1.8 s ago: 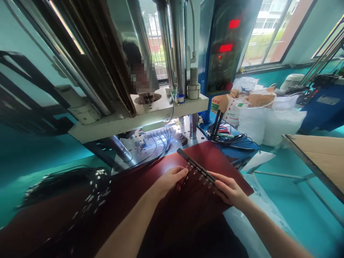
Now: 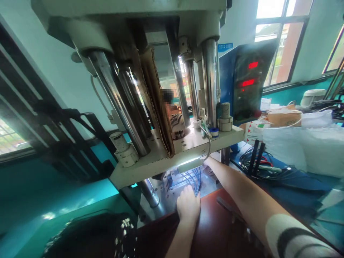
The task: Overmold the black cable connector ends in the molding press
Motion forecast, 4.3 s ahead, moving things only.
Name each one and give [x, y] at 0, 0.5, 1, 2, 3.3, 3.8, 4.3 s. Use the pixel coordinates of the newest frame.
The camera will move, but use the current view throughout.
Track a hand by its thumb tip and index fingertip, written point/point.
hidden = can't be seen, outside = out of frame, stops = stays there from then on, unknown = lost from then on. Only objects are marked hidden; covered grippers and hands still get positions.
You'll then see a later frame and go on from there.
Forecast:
dark metal connector holder bar: [232, 212] [232, 212] [232, 212] [232, 212] [232, 212] [232, 212] [246, 210]
dark metal connector holder bar: hidden hidden [190, 168] [232, 195] [258, 205] stops
bunch of black cables: [193, 186] [191, 187] [206, 202] outside hidden hidden hidden
left hand: [196, 192]/[192, 192] [194, 193]/[192, 192] [208, 186]/[210, 189] outside unknown

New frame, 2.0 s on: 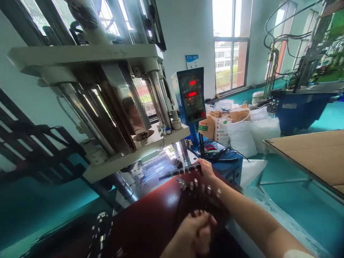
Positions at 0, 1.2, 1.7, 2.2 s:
dark metal connector holder bar: [200, 189] [200, 189] [200, 189] [198, 182]
dark metal connector holder bar: [181, 171] [198, 174] stops
bunch of black cables: [207, 204] hidden hidden [180, 209]

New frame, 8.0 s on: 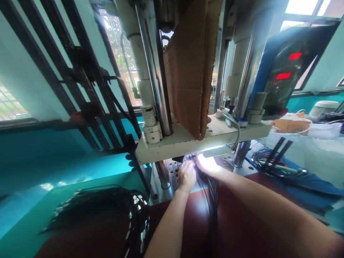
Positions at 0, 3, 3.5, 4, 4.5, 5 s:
dark metal connector holder bar: [198, 158] [200, 166] [197, 161] stops
left hand: [191, 166]/[196, 166] [198, 174]/[196, 167] [196, 173]/[191, 163] stops

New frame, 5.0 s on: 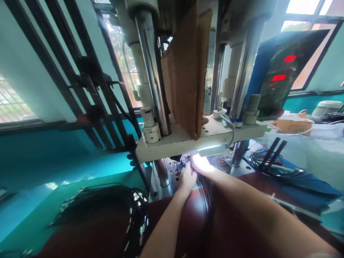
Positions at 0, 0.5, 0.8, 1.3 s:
dark metal connector holder bar: [193, 161] [202, 159] [204, 159] [206, 163]
left hand: [193, 171]/[191, 162] [197, 164]/[195, 158] [198, 161]/[195, 160] [208, 167]/[204, 159]

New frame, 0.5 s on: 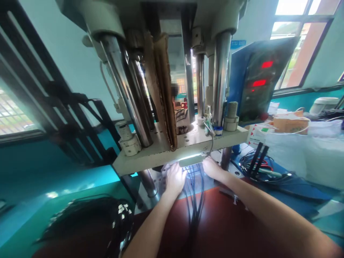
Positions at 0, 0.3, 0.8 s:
left hand: [185, 171]/[183, 165] [186, 168]/[184, 167] [196, 174]/[193, 165]
right hand: [204, 163]/[199, 163] [205, 166]/[196, 162] [196, 169]/[192, 163]

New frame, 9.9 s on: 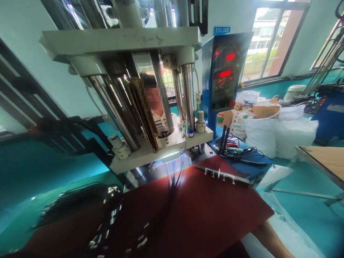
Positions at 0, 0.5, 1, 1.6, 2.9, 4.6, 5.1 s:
dark metal connector holder bar: [223, 174] [223, 174] [215, 174] [210, 175] [214, 180] hidden hidden

